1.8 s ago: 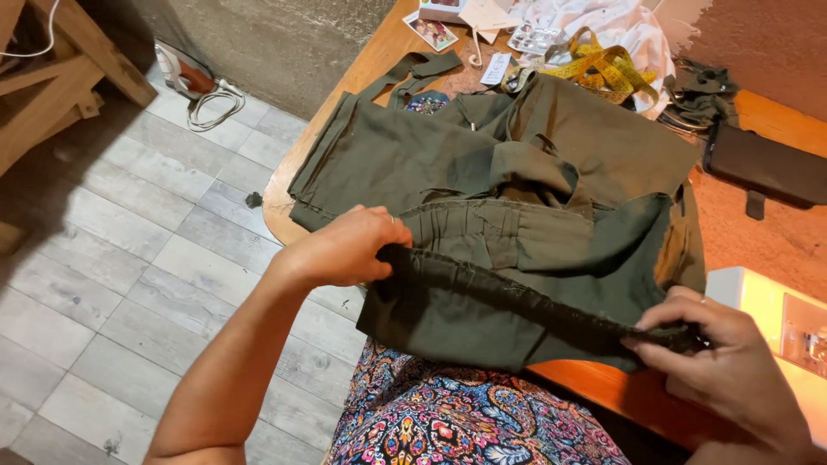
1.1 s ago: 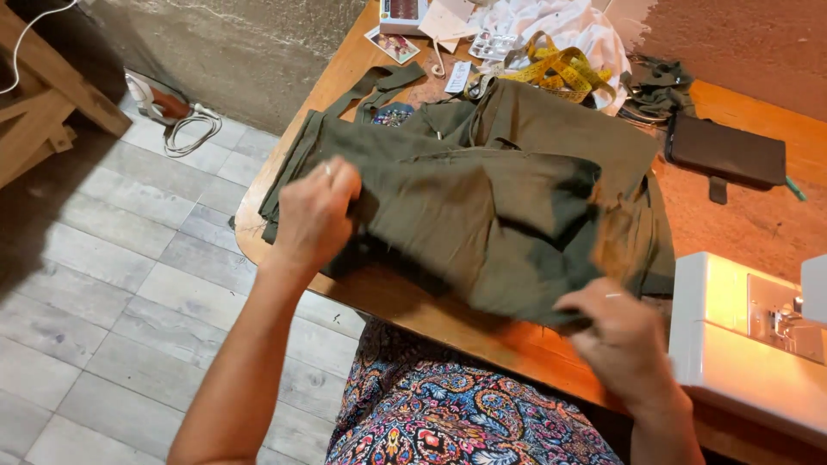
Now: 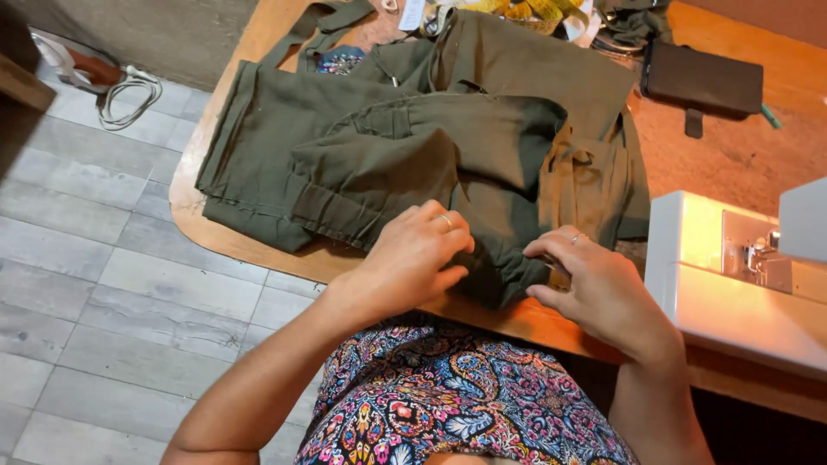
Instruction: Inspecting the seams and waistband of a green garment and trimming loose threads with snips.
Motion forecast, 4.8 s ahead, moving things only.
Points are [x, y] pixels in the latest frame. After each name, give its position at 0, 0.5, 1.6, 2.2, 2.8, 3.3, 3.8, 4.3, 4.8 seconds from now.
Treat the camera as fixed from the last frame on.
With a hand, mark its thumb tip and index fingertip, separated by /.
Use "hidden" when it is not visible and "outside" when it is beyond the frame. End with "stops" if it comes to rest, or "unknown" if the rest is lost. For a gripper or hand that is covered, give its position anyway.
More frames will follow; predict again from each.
left hand: [462, 274]/[464, 252] [459, 300]/[457, 264] [502, 265]/[510, 258] [499, 254]/[504, 258] [493, 255]/[505, 256] [498, 265]/[509, 257] [498, 267]/[504, 251] [491, 251]/[498, 253] [489, 251]/[496, 256]
right hand: [532, 295]/[527, 259] [544, 309]/[540, 277] [580, 240]/[559, 220] [544, 275]/[509, 287] [543, 265]/[510, 289] [543, 264]/[512, 290] [532, 269]/[502, 299] [529, 264]/[500, 294] [530, 263]/[500, 291]

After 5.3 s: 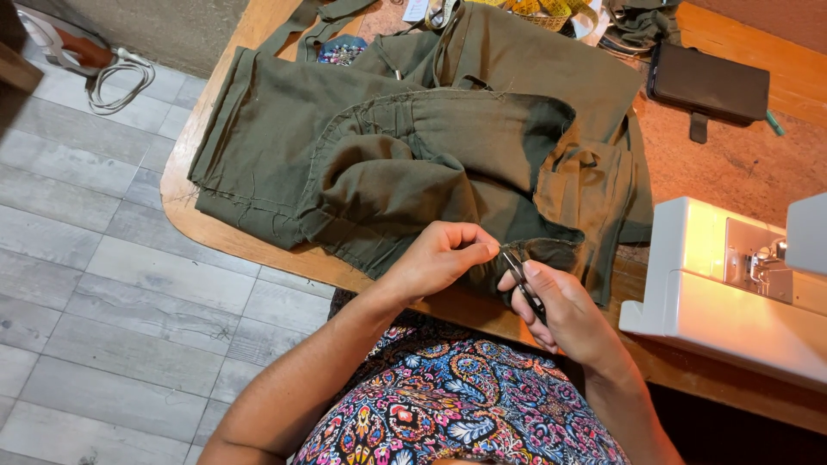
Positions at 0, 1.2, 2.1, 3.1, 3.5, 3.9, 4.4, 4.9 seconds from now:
black thread snips: [526, 287] [520, 278] [527, 288] [526, 286] [524, 284] [550, 271] [557, 261] [540, 259]
left hand: [491, 251]/[498, 256] [493, 250]/[500, 257] [491, 248]/[497, 255] [490, 251]/[497, 258] [492, 251]/[496, 258] [502, 265]/[507, 261] [510, 280]/[510, 275] [499, 276]/[503, 269]
right hand: [531, 265]/[501, 291] [526, 264]/[502, 286] [532, 263]/[502, 290] [531, 262]/[501, 288] [528, 261]/[503, 286] [557, 246]/[526, 264] [568, 238]/[534, 249] [555, 239]/[525, 251]

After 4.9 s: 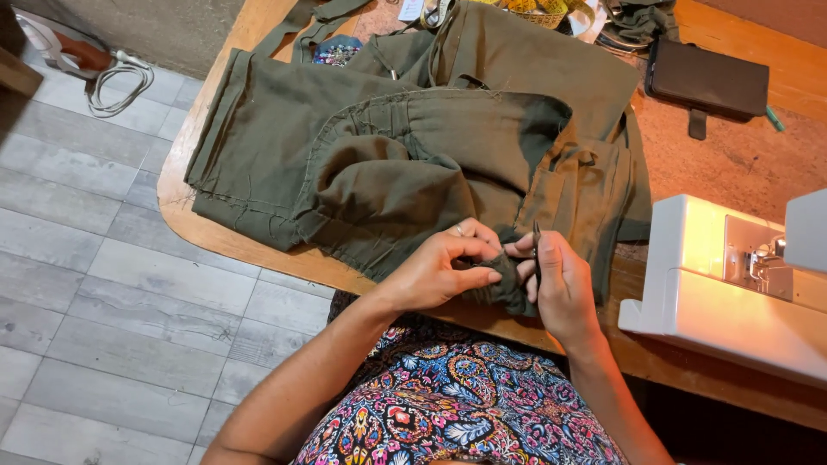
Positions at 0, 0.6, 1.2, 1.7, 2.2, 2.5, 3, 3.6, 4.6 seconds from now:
black thread snips: [538, 258] [541, 307] [532, 302] [531, 302] [530, 298] [529, 298] [527, 295] [523, 290] [527, 296]
left hand: [496, 275]/[501, 269] [489, 272]/[499, 273] [487, 273]/[501, 272] [489, 272]/[501, 270] [491, 270]/[500, 270] [491, 267]/[501, 266] [491, 268]/[501, 266] [490, 269]/[501, 269] [491, 254]/[494, 274]
right hand: [552, 238]/[523, 250] [547, 270]/[512, 294] [528, 269]/[505, 303] stops

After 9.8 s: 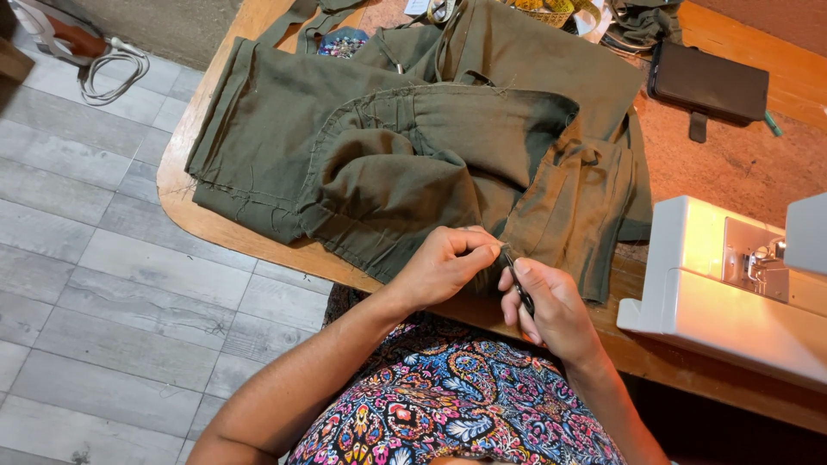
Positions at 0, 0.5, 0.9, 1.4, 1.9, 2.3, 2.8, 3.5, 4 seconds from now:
left hand: [495, 250]/[507, 262] [497, 253]/[509, 260] [497, 252]/[509, 260] [496, 270]/[512, 260] [494, 268]/[512, 256] [494, 265]/[511, 254] [498, 262]/[512, 255] [492, 246]/[510, 255] [492, 245]/[510, 255]

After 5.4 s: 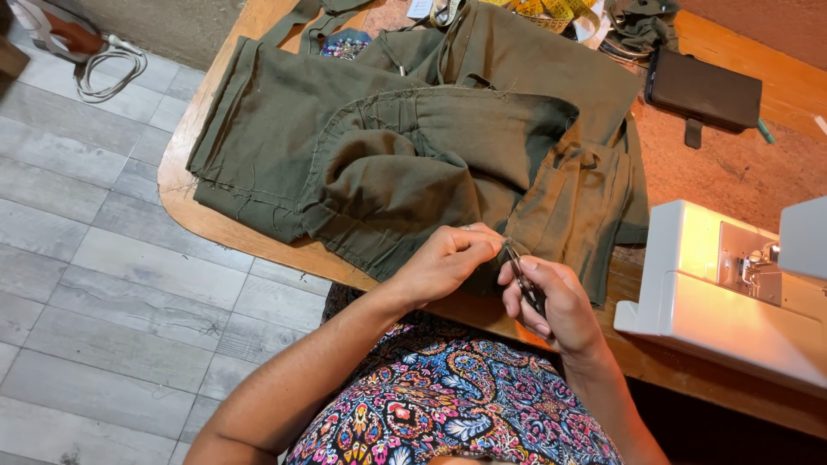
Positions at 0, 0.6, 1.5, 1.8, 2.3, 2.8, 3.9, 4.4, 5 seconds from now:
black thread snips: [526, 283] [540, 292] [536, 291] [534, 290] [535, 288] [530, 284] [531, 287] [535, 286] [542, 262]
left hand: [495, 248]/[514, 253] [505, 267]/[515, 258] [506, 269]/[513, 253] [505, 269]/[513, 253] [507, 265]/[513, 256] [499, 246]/[502, 264] [501, 250]/[501, 270] [495, 241]/[503, 257] [503, 266]/[511, 250]
right hand: [527, 262]/[501, 278] [537, 267]/[509, 290] [527, 265]/[507, 290] [526, 263]/[507, 288] [529, 260]/[508, 285] [528, 263]/[506, 287] [526, 266]/[506, 289] [537, 265]/[509, 289] [512, 261]/[518, 251]

